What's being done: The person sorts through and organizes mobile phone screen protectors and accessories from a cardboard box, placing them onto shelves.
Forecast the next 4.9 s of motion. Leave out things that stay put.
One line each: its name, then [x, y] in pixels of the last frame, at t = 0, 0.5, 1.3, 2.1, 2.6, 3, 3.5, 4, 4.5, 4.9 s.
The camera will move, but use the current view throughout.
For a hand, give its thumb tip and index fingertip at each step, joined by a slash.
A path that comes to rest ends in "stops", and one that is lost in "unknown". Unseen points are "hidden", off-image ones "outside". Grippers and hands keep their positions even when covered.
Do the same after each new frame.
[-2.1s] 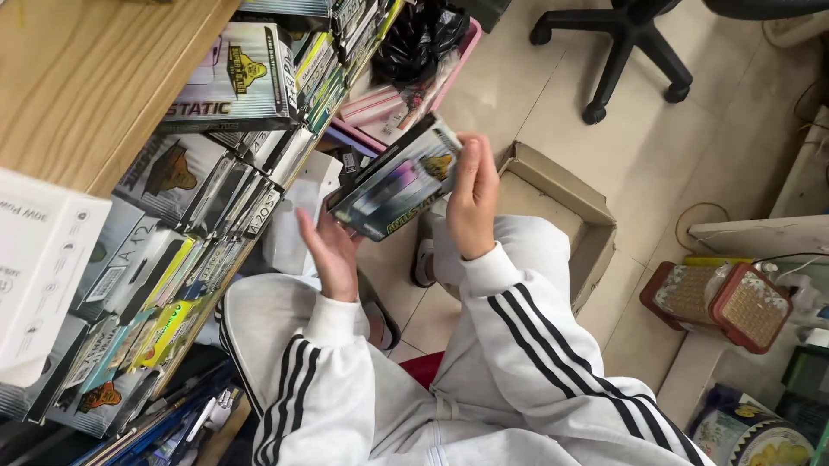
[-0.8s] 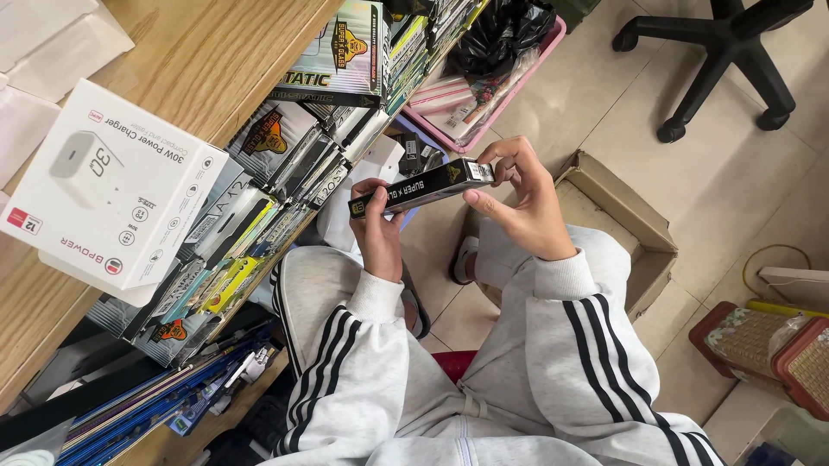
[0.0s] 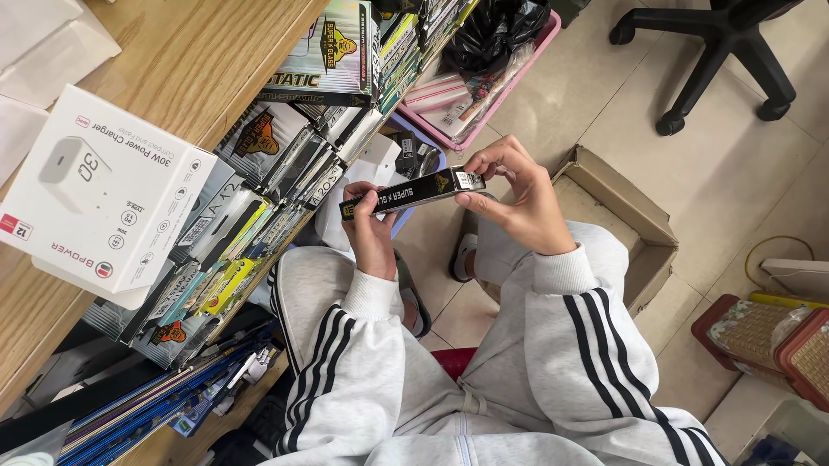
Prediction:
anti-static screen protector box: [411, 193] [411, 194] [417, 194] [423, 198] [418, 214] [396, 205] [382, 202] [424, 224] [455, 257] [462, 281]
stack of white sleeved screen protectors: hidden hidden hidden hidden hidden hidden [471, 164] [547, 145] [505, 161] [456, 188]
left hand: [373, 190]/[370, 190] [377, 194]/[374, 199] [380, 195]/[378, 200] [457, 232]/[389, 163] [463, 247]/[369, 192] [423, 234]/[331, 186] [363, 227]/[312, 203] [377, 222]/[387, 217] [415, 199]/[437, 172] [440, 223]/[447, 212]
right hand: [453, 198]/[466, 166] [457, 205]/[462, 166] [454, 189]/[497, 181] [446, 163]/[440, 168] [452, 162]/[435, 179] [450, 166]/[439, 167] [480, 148]/[486, 137] [596, 133]/[602, 115] [556, 135]/[562, 109] [508, 151]/[497, 123]

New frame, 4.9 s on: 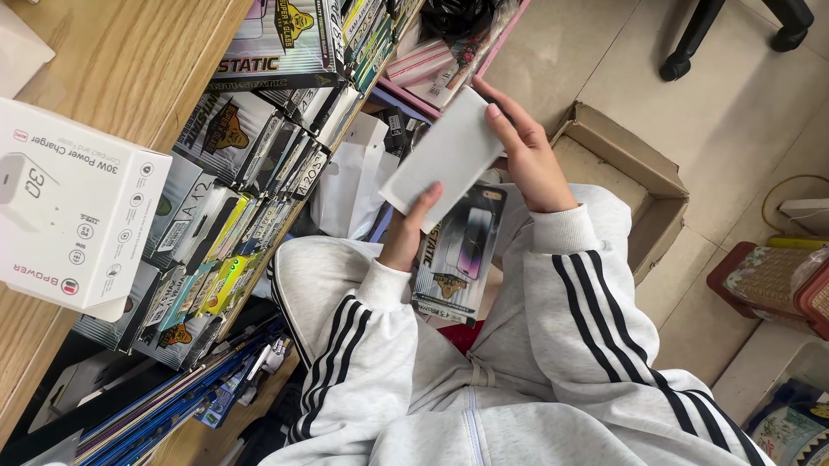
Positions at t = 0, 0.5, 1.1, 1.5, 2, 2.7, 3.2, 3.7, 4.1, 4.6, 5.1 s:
anti-static screen protector box: [460, 254] [481, 172] [646, 112] [628, 217] hidden hidden hidden hidden hidden hidden hidden
stack of white sleeved screen protectors: [444, 158] [389, 136] [395, 138] [400, 137] [405, 142] [409, 142] [417, 135] [424, 152] [455, 139] [430, 182] [426, 177]
left hand: [432, 196]/[440, 184] [391, 166]/[388, 148] [396, 173]/[405, 145] [402, 166]/[415, 149] [407, 169]/[415, 152] [410, 170]/[420, 152] [419, 162]/[425, 155] [422, 199]/[414, 141] [476, 223]/[403, 136] [396, 181]/[419, 169] [421, 170]/[406, 165]
right hand: [492, 112]/[479, 83] [467, 136]/[484, 95] [679, 92]/[659, 79] [638, 208]/[632, 218] [602, 266]/[614, 261] [597, 243]/[604, 233] [615, 102]/[609, 82] [450, 99]/[447, 80] [472, 99]/[476, 93] [427, 122]/[422, 88] [417, 138]/[424, 89]

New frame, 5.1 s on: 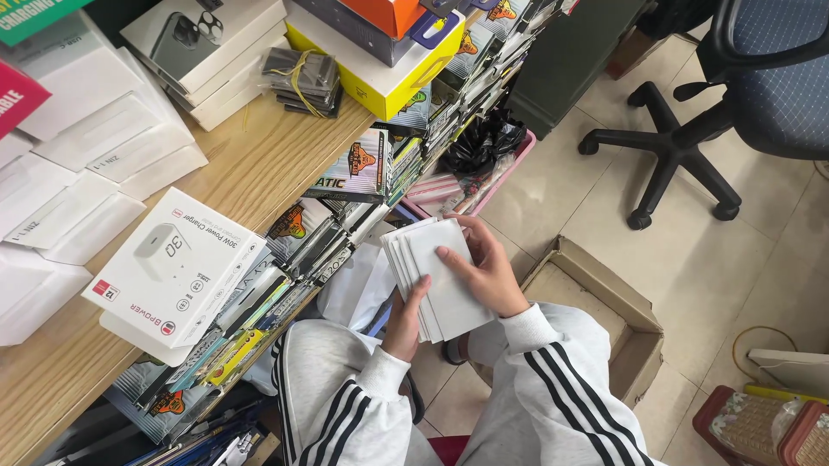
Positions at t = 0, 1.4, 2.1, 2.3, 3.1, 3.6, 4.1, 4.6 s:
stack of white sleeved screen protectors: [438, 280] [435, 298] [443, 309] [445, 313] stops
left hand: [434, 274]/[419, 266] [414, 272]/[430, 265] [439, 281]/[442, 281] [443, 282]/[445, 281] [449, 284]/[452, 287] [449, 284]/[452, 289] [452, 286]/[452, 293] [441, 282]/[446, 290]
right hand: [436, 250]/[444, 213] [482, 221]/[484, 211] [500, 214]/[475, 210] [501, 215]/[476, 212] [500, 217]/[485, 214] [490, 219]/[483, 221] [488, 221]/[484, 226] [488, 227]/[484, 223]

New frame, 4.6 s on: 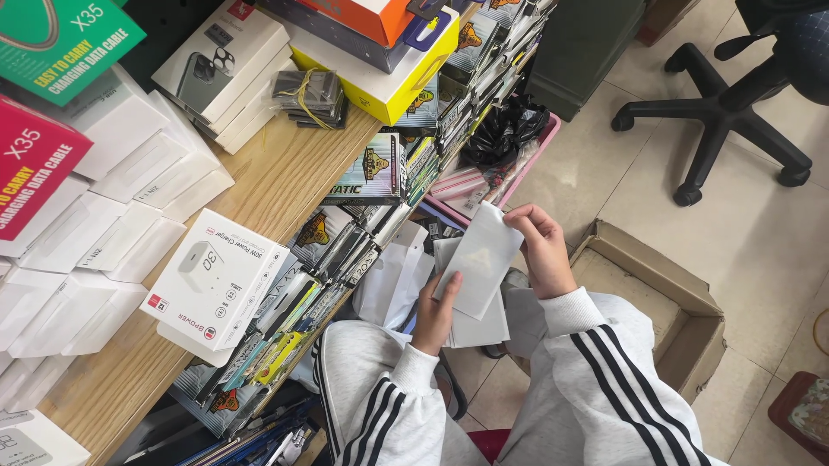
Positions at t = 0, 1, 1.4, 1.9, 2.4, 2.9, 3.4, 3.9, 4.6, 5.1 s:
single white protective sleeve: [478, 260] [490, 266] [492, 265] [483, 260] [485, 259] [493, 262] [482, 283] [489, 285] [476, 276] [480, 286]
black screen protector with gold logo: hidden hidden [504, 214] [505, 204] [511, 203] [526, 200] [498, 217] [523, 224] [558, 200] [510, 222]
left hand: [461, 274]/[468, 282] [473, 283]/[474, 304] [471, 282]/[472, 304] [462, 276]/[471, 294] [462, 277]/[469, 297] [460, 274]/[476, 288] [469, 281]/[474, 301] [471, 279]/[476, 302] [459, 272]/[469, 285] [467, 274]/[471, 297]
right hand: [505, 217]/[501, 214] [520, 224]/[514, 219] [524, 216]/[518, 211] [501, 215]/[501, 212] [517, 205]/[513, 202] [539, 198]/[534, 191] [505, 209]/[501, 204] [557, 196]/[551, 191] [602, 187]/[598, 186] [540, 196]/[535, 192]

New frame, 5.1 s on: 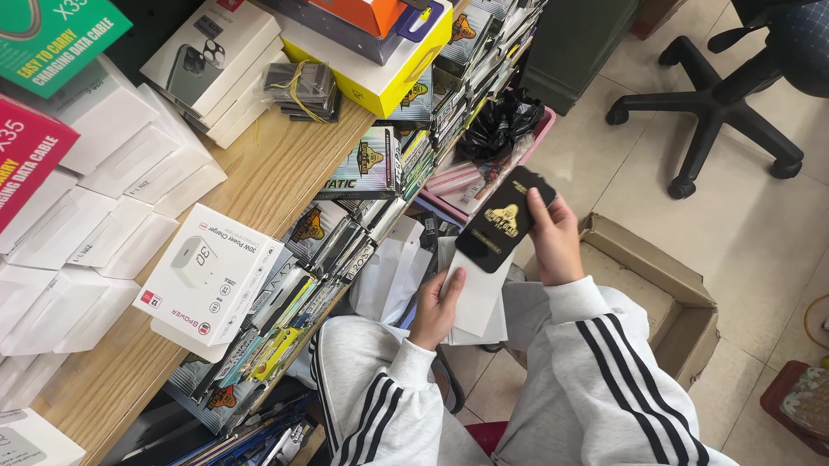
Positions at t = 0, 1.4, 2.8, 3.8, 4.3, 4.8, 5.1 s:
black screen protector with gold logo: [505, 219] [467, 222] stops
left hand: [462, 271]/[467, 294] [447, 263]/[456, 285] stops
right hand: [535, 192]/[530, 189] [467, 257]/[445, 240] [471, 241]/[451, 225] [471, 249]/[450, 231] [467, 253]/[447, 234] [469, 255]/[449, 243] [470, 249]/[453, 221]

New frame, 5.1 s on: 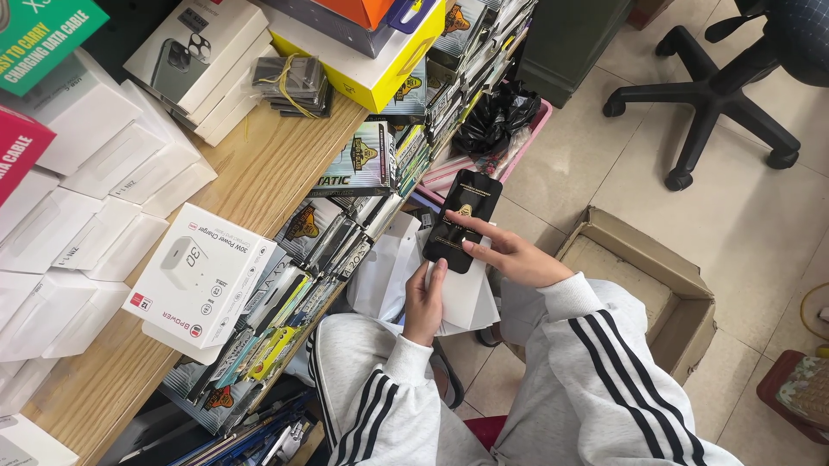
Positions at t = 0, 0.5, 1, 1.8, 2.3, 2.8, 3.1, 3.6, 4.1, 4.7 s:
right hand: [468, 246]/[451, 218] [464, 269]/[442, 257] [471, 236]/[455, 214] [466, 255]/[445, 255] [469, 238]/[448, 232] [472, 236]/[456, 215] [470, 239]/[454, 214] [467, 243]/[446, 225] [470, 243]/[447, 236] [470, 240]/[447, 234]

